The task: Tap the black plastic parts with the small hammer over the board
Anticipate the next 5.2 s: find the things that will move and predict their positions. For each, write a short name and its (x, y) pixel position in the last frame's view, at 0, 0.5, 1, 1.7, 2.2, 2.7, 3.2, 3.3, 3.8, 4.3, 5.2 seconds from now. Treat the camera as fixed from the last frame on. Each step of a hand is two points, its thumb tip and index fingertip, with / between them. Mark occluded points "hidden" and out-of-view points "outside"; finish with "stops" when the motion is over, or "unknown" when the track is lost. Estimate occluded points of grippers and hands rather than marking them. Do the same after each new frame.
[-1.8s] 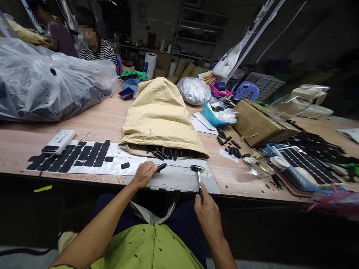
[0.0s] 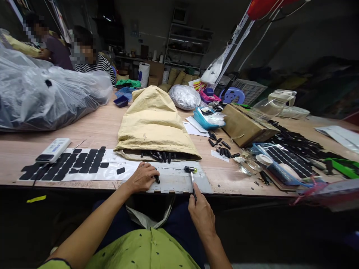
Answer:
small hammer: (192, 182) (194, 182) (185, 184) (170, 187) (192, 183) (191, 182) (191, 182) (191, 182) (191, 182) stops
black plastic part: (156, 178) (158, 173) (157, 175) (156, 175) (159, 172) (139, 155) (134, 157) (135, 157) hidden hidden hidden
left hand: (155, 179)/(159, 178) (157, 176)/(158, 172) (158, 179)/(158, 175) (158, 178)/(158, 175) (157, 168)/(156, 176) (139, 155)/(142, 159) (134, 155)/(137, 156) (135, 155)/(139, 157) (158, 202)/(161, 196) (156, 160)/(159, 158) (157, 178)/(157, 174)

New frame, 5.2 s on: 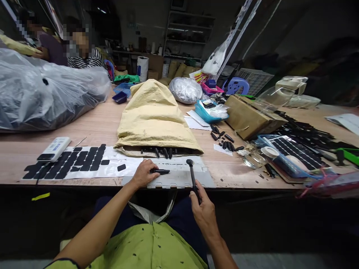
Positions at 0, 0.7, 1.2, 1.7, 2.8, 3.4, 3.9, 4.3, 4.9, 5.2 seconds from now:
small hammer: (193, 179) (169, 183) (184, 181) (197, 177) (197, 176) (197, 176) (197, 175) (197, 176) (179, 180) (169, 182)
black plastic part: hidden hidden hidden hidden hidden hidden hidden (157, 156) (159, 170) (156, 170)
left hand: (158, 174)/(158, 170) (158, 172)/(160, 170) (158, 172)/(159, 169) (157, 168)/(159, 170) (156, 169)/(160, 168) (153, 203)/(158, 200) (159, 150)/(156, 156) (156, 161)/(154, 161) (159, 173)/(159, 169) (159, 173)/(159, 170)
right hand: (192, 191)/(194, 179) (172, 197)/(171, 182) (184, 193)/(185, 180) (197, 190)/(199, 180) stops

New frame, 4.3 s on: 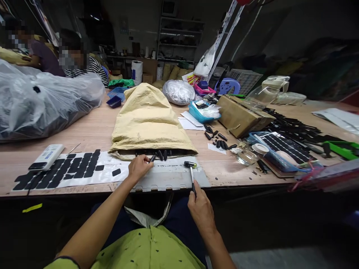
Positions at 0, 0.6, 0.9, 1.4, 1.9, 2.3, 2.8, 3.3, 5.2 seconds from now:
small hammer: (192, 177) (174, 182) (164, 184) (167, 181) (189, 175) (190, 175) (190, 175) (189, 175) (168, 182)
black plastic part: (151, 159) (154, 173) (151, 173) (154, 173) (152, 166) (137, 158) (135, 158) (154, 193) hidden
left hand: (151, 164)/(149, 164) (154, 176)/(154, 172) (154, 176)/(154, 172) (154, 176)/(154, 173) (150, 166)/(152, 169) (138, 159)/(141, 159) (136, 158)/(137, 159) (156, 199)/(156, 194) (153, 177)/(153, 174)

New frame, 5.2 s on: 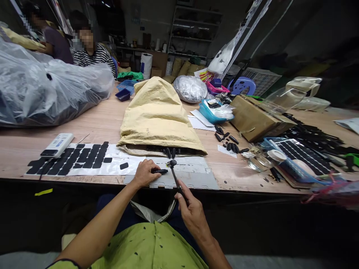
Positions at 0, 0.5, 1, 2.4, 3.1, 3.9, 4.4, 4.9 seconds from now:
small hammer: (176, 180) (174, 182) (203, 176) (207, 177) (207, 177) (207, 178) (207, 179) (184, 180)
black plastic part: (160, 171) (160, 171) (159, 164) (167, 202) hidden hidden hidden hidden
left hand: (160, 174)/(160, 171) (160, 174)/(161, 171) (158, 164)/(159, 168) (165, 204)/(166, 202) (172, 153)/(168, 158) (166, 175)/(164, 171) (162, 170)/(164, 163) (161, 170)/(163, 167)
right hand: (178, 195)/(176, 180) (177, 196)/(173, 181) (204, 190)/(205, 180) (206, 192)/(208, 183) (206, 193)/(208, 182) (205, 192)/(209, 182) (206, 192)/(209, 182) (187, 193)/(185, 182)

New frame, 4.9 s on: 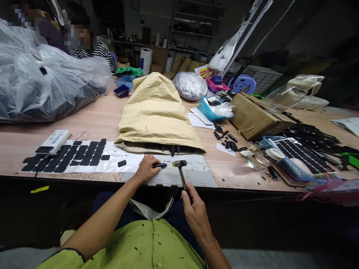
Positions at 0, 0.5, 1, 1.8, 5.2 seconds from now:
small hammer: (182, 178) (172, 175) (194, 173) (200, 173) (201, 171)
black plastic part: (160, 165) (159, 165) (160, 158) (153, 160) hidden
left hand: (160, 168)/(161, 164) (160, 167)/(162, 165) (159, 160)/(160, 160) (152, 158)/(155, 161) (178, 152)/(176, 152)
right hand: (185, 191)/(184, 180) (176, 186)/(174, 175) (197, 185)/(197, 174) (202, 188)/(202, 178) (202, 188)/(202, 177)

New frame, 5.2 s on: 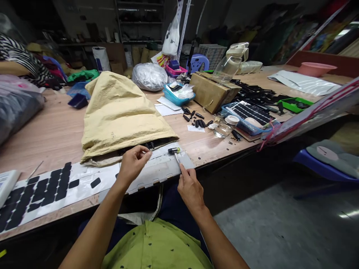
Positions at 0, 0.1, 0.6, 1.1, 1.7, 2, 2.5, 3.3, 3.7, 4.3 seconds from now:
small hammer: (178, 161) (178, 161) (178, 161) (166, 169) (151, 179) (155, 179) (166, 175) (179, 165) (179, 160) (180, 160)
black plastic part: hidden (148, 149) (144, 162) (145, 169) (144, 169) (144, 170) (143, 169) (150, 207) hidden hidden
left hand: (148, 152)/(147, 152) (147, 148)/(145, 153) (142, 165)/(141, 164) (143, 173)/(143, 170) (144, 174)/(142, 170) (143, 174)/(142, 170) (143, 171)/(143, 169) (145, 211)/(149, 206) (138, 210)/(139, 201) (149, 177)/(151, 175)

